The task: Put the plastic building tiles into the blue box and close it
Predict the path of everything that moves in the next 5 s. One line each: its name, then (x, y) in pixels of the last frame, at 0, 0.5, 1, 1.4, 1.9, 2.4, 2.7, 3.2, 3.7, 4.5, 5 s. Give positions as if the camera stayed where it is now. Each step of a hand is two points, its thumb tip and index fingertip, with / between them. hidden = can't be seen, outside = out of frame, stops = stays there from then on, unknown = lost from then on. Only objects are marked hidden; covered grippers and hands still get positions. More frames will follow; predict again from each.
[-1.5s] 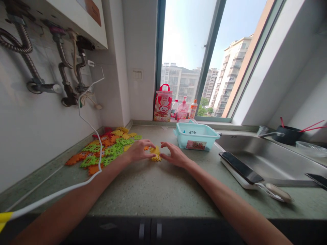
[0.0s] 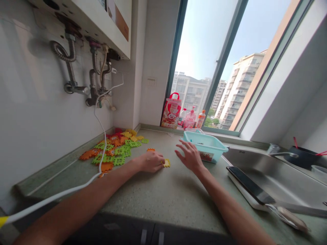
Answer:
yellow plastic tile: (167, 163) (167, 163) (169, 163) (174, 157) (171, 152) (166, 165) (181, 144) hidden hidden hidden hidden
yellow plastic tile: hidden hidden hidden (159, 143) (166, 165) (163, 165) (180, 166) (185, 169) stops
yellow plastic tile: hidden hidden hidden hidden hidden hidden (173, 156) (176, 152) (172, 156) (167, 162) (165, 163)
yellow plastic tile: hidden hidden hidden hidden hidden hidden hidden hidden hidden (157, 157) (153, 162)
orange square tile: (151, 150) (151, 150) (151, 150) (151, 150) (151, 150) (151, 150) (151, 150) (151, 150) (151, 150) (151, 161) (143, 167)
left hand: (161, 165)/(162, 166) (138, 136)/(137, 135) (132, 134)/(129, 135) (158, 144)/(157, 141) (159, 151)/(162, 148) (142, 142)/(141, 137) (142, 139)/(141, 133) (141, 140)/(140, 138) (147, 143)/(145, 141) (162, 152)/(160, 145) unknown
right hand: (177, 151)/(176, 147) (169, 165)/(165, 162) (171, 166)/(168, 163) (174, 159)/(173, 155) (171, 157)/(170, 154) (165, 171)/(164, 166) (183, 150)/(181, 147) (208, 137)/(209, 136) (169, 158)/(169, 151) (167, 171)/(164, 164) (171, 165)/(165, 167)

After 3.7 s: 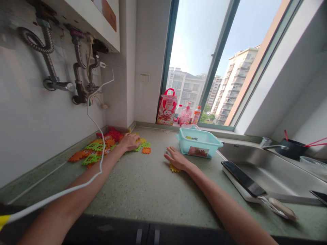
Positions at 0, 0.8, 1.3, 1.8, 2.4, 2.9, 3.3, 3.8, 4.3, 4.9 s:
yellow plastic tile: (174, 168) (174, 168) (174, 168) (174, 168) (163, 174) (174, 165) (203, 130) hidden hidden hidden
yellow plastic tile: (167, 153) (161, 160) (160, 160) (165, 158) (163, 169) (166, 161) (201, 127) hidden hidden hidden
yellow plastic tile: hidden hidden hidden hidden (143, 139) (147, 158) (148, 158) (150, 154) (157, 159) hidden
yellow plastic tile: hidden (152, 155) (147, 160) (147, 160) (147, 160) (149, 160) (149, 160) (150, 156) (157, 160) hidden
orange square tile: (146, 150) (146, 159) (137, 166) stops
left hand: (141, 141)/(140, 139) (157, 149)/(155, 142) unknown
right hand: (164, 155)/(164, 149) (162, 168)/(159, 162) (166, 163)/(160, 165) (167, 160)/(167, 157) (163, 175)/(162, 171) (169, 167)/(164, 161) (200, 133)/(201, 127) (171, 151)/(169, 143) (159, 165)/(157, 157) (190, 137)/(192, 135)

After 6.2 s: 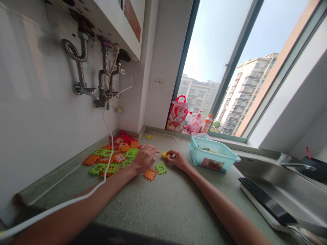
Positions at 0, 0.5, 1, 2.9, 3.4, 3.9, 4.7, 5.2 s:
small yellow plastic tile: (164, 155) (150, 132) (148, 136) hidden hidden hidden hidden hidden
green square tile: (161, 169) (161, 169) (161, 169) (159, 167) (172, 166) (172, 159) (164, 163) (172, 158)
green lattice tile: hidden hidden hidden (152, 163) (152, 163) (165, 167) (163, 167) (174, 160)
green lattice tile: hidden hidden hidden hidden hidden hidden (151, 156) (157, 158)
left hand: (157, 156)/(161, 154) (161, 157)/(165, 153) (158, 155)/(163, 152) (149, 150)/(149, 146) (146, 158)/(146, 159) (160, 169)/(163, 166) (144, 153)/(148, 154) (150, 162)/(155, 161)
right hand: (166, 157)/(166, 156) (151, 133)/(151, 133) (149, 138)/(149, 137) (167, 176)/(160, 169) (175, 172)/(171, 168) (175, 165)/(173, 161) (166, 168)/(166, 164) (174, 165)/(174, 161)

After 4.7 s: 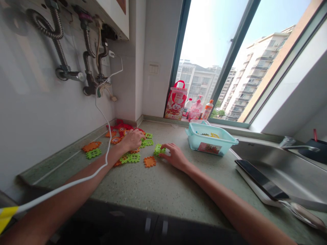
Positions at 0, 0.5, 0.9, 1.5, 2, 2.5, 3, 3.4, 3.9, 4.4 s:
green square tile: (160, 148) (169, 144) (164, 148) (196, 127) (215, 129) hidden hidden hidden hidden hidden
green lattice tile: (158, 152) (169, 145) (164, 150) (196, 129) (215, 129) hidden hidden hidden hidden hidden
green lattice tile: (147, 142) (154, 144) (163, 151) (197, 130) (216, 131) hidden hidden hidden hidden hidden
green lattice tile: hidden hidden hidden (141, 143) (141, 143) (141, 143) (168, 151) (173, 152) (185, 145) (168, 147)
green lattice tile: hidden hidden hidden hidden hidden (139, 144) (160, 147) (164, 148) (176, 149) (166, 151)
green lattice tile: hidden hidden hidden hidden hidden hidden (152, 158) (150, 151) stops
left hand: (140, 140)/(144, 141) (146, 148)/(152, 147) (142, 140)/(149, 138) (127, 133)/(125, 133) (127, 135)/(125, 134) (138, 140)/(136, 140) (154, 151)/(155, 149) (150, 147)/(151, 145) stops
right hand: (161, 153)/(162, 149) (170, 149)/(169, 146) (166, 153)/(166, 148) (197, 134)/(196, 130) (215, 130)/(218, 127) (189, 139)/(186, 139) (166, 155)/(165, 148) (173, 155)/(171, 151) (187, 147)/(185, 142) (172, 150)/(172, 146)

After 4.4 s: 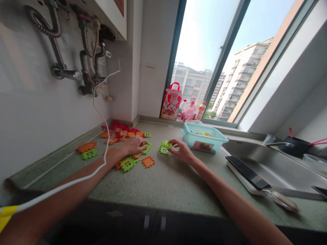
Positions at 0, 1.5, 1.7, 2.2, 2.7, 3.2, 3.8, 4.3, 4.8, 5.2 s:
orange square tile: (148, 162) (148, 162) (148, 162) (148, 162) (148, 162) (148, 162) (148, 162) (148, 162) (163, 149) (164, 148)
green lattice tile: (147, 148) (147, 148) (158, 152) (176, 140) (168, 150) (171, 148) (210, 127) hidden hidden hidden
green rectangular tile: hidden (147, 151) (150, 154) (164, 150) (164, 152) (168, 150) (206, 128) hidden hidden hidden
green rectangular tile: (129, 163) (129, 163) (129, 163) (129, 163) (129, 163) (129, 163) (129, 163) (129, 163) (141, 177) (152, 176)
left hand: (147, 146)/(148, 145) (148, 148)/(148, 147) (150, 148)/(151, 148) (148, 148)/(151, 147) (148, 147)/(149, 147) (148, 146)/(148, 146) (148, 147)/(148, 147) (138, 140)/(137, 141) (137, 182)/(143, 173) (142, 179)/(147, 165)
right hand: (169, 149)/(169, 145) (179, 141)/(176, 134) (160, 156)/(157, 150) (175, 143)/(174, 139) (163, 157)/(165, 150) (168, 153)/(168, 147) (203, 129)/(206, 126) (177, 143)/(175, 140) (162, 159)/(159, 150) (156, 182)/(153, 174)

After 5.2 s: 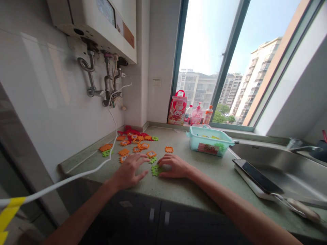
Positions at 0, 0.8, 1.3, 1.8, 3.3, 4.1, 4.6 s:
green rectangular tile: (155, 169) (161, 165) (160, 163) (160, 162) (221, 131) hidden hidden
green rectangular tile: (106, 153) (106, 153) (106, 153) (108, 153) (184, 133) hidden hidden
small green tile: (155, 139) (155, 139) (155, 139) (155, 139) (155, 139) (155, 139) (166, 149)
left hand: (148, 173)/(152, 162) (150, 180)/(159, 169) (132, 172)/(140, 163) (111, 158)/(108, 154) (182, 136)/(181, 129) (167, 126)/(162, 129) (159, 151)/(165, 151)
right hand: (160, 176)/(158, 170) (168, 167)/(164, 164) (158, 168)/(159, 158) (159, 167)/(157, 156) (220, 132)/(221, 128) (216, 134)/(216, 138) (180, 150)/(180, 151)

